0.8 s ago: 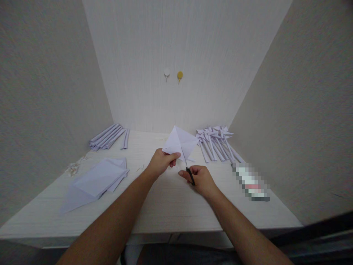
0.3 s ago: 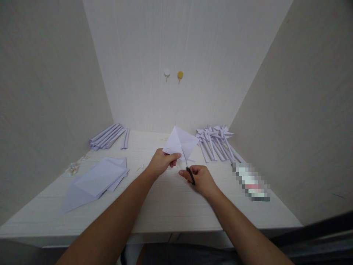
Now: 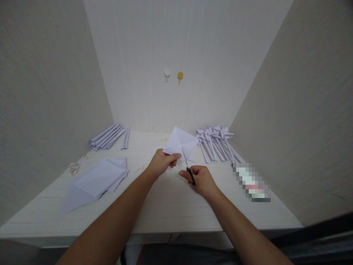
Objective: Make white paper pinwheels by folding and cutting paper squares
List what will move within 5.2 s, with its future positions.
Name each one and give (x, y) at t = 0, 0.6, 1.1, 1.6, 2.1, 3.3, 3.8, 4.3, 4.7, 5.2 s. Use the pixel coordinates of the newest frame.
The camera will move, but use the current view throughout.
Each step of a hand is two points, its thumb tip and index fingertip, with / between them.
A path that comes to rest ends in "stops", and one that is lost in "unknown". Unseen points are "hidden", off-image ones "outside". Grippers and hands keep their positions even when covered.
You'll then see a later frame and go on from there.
white paper square: (181, 144) (176, 144) (189, 154) (180, 171) (180, 162) (151, 135) (154, 139) (156, 139) (155, 139) (167, 144)
black-handled scissors: (188, 168) (190, 165) (210, 157) (197, 162) (198, 161) (175, 189) (172, 194) (178, 176) (178, 174) (182, 183)
left hand: (182, 155)/(175, 162) (178, 151)/(174, 157) (187, 166)/(181, 169) (183, 163)/(182, 162) (177, 155)/(176, 155) (147, 137)/(144, 137) (149, 139)/(147, 138) (150, 140)/(150, 139) (150, 140)/(150, 140) (162, 144)/(161, 143)
right hand: (178, 173)/(190, 181) (180, 170)/(185, 175) (197, 157)/(197, 163) (188, 168)/(189, 170) (188, 162)/(192, 170) (181, 193)/(177, 187) (181, 197)/(177, 194) (182, 180)/(181, 178) (183, 178)/(183, 178) (190, 187)/(187, 185)

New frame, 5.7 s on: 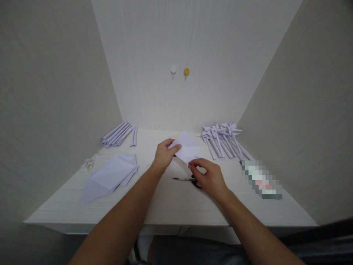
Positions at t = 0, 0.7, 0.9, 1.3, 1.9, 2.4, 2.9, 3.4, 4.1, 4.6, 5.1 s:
left hand: (182, 145)/(179, 145) (186, 154)/(185, 148) (189, 160)/(187, 155) (189, 158)/(188, 153) stops
right hand: (191, 166)/(187, 166) (198, 164)/(193, 163) (198, 165)/(194, 163) (195, 166)/(193, 167) (195, 164)/(196, 163) (195, 164)/(197, 163) (195, 163)/(197, 163) (195, 164)/(198, 163) (195, 163)/(198, 163) (195, 163)/(200, 163) (195, 164)/(202, 163)

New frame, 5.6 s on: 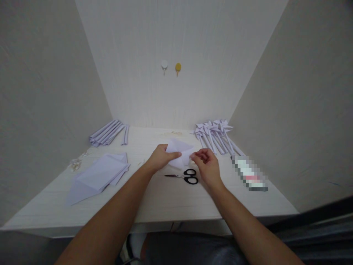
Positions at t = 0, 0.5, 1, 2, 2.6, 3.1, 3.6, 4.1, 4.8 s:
left hand: (182, 155)/(180, 154) (180, 151)/(175, 143) (181, 150)/(179, 147) (181, 151)/(180, 147) stops
right hand: (190, 156)/(197, 155) (191, 159)/(197, 157) (189, 161)/(195, 155) (187, 162)/(185, 159) (187, 159)/(188, 158) (188, 158)/(189, 157) (188, 157)/(190, 156) stops

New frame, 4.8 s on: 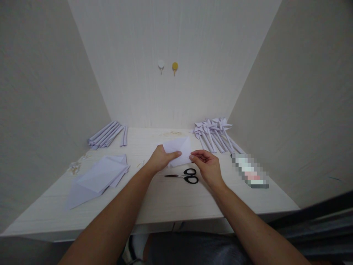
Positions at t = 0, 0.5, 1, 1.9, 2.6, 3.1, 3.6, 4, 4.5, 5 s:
white paper square: (178, 152) (178, 152) (178, 152) (178, 151) (176, 150) (177, 150) (177, 150) (178, 151) (178, 151) (181, 161)
left hand: (183, 153)/(181, 148) (183, 154)/(181, 147) (183, 153)/(181, 149) (184, 153)/(182, 149) (181, 150)/(179, 147) (182, 151)/(180, 148) (181, 152)/(180, 149) (181, 152)/(181, 149) (181, 151)/(179, 151) (184, 160)/(181, 159)
right hand: (190, 156)/(192, 154) (190, 157)/(194, 153) (189, 157)/(194, 155) (189, 159)/(194, 157) (189, 156)/(189, 156) (189, 156)/(190, 155) (189, 156)/(192, 154) (190, 158)/(193, 152) (189, 158)/(195, 154) (193, 157)/(197, 148)

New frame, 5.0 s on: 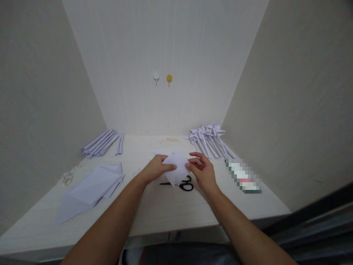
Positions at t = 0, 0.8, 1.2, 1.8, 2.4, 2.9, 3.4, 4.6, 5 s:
white paper square: (176, 169) (171, 157) (171, 158) (172, 159) stops
left hand: (178, 168)/(176, 167) (176, 159)/(174, 154) (176, 159)/(175, 155) (178, 160)/(176, 157) stops
right hand: (187, 165)/(191, 155) (184, 168)/(183, 165) (183, 168)/(183, 165) (183, 165)/(185, 164) (184, 165)/(185, 163) (184, 165)/(186, 162) (184, 166)/(186, 162) (184, 166)/(187, 163) (184, 166)/(190, 165)

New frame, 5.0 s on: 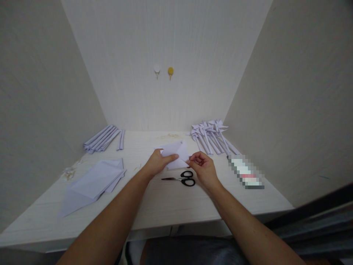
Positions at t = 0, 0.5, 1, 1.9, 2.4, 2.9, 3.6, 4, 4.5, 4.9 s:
white paper square: (175, 155) (179, 166) (179, 165) (175, 153) (165, 148) (163, 146) stops
black-handled scissors: (179, 179) (179, 179) (179, 179) (179, 179) (180, 180) (179, 176) (185, 162) stops
left hand: (180, 156)/(177, 154) (181, 166)/(181, 164) (181, 164)/(179, 164) (179, 154)/(178, 151) (169, 147)/(166, 144) (167, 145)/(163, 142) (165, 142)/(161, 138) stops
right hand: (186, 161)/(191, 161) (189, 156)/(189, 155) (191, 158)/(192, 160) (187, 159)/(189, 160) (188, 178)/(185, 170) (185, 180)/(187, 179) (180, 171)/(187, 169) (180, 172)/(187, 170) stops

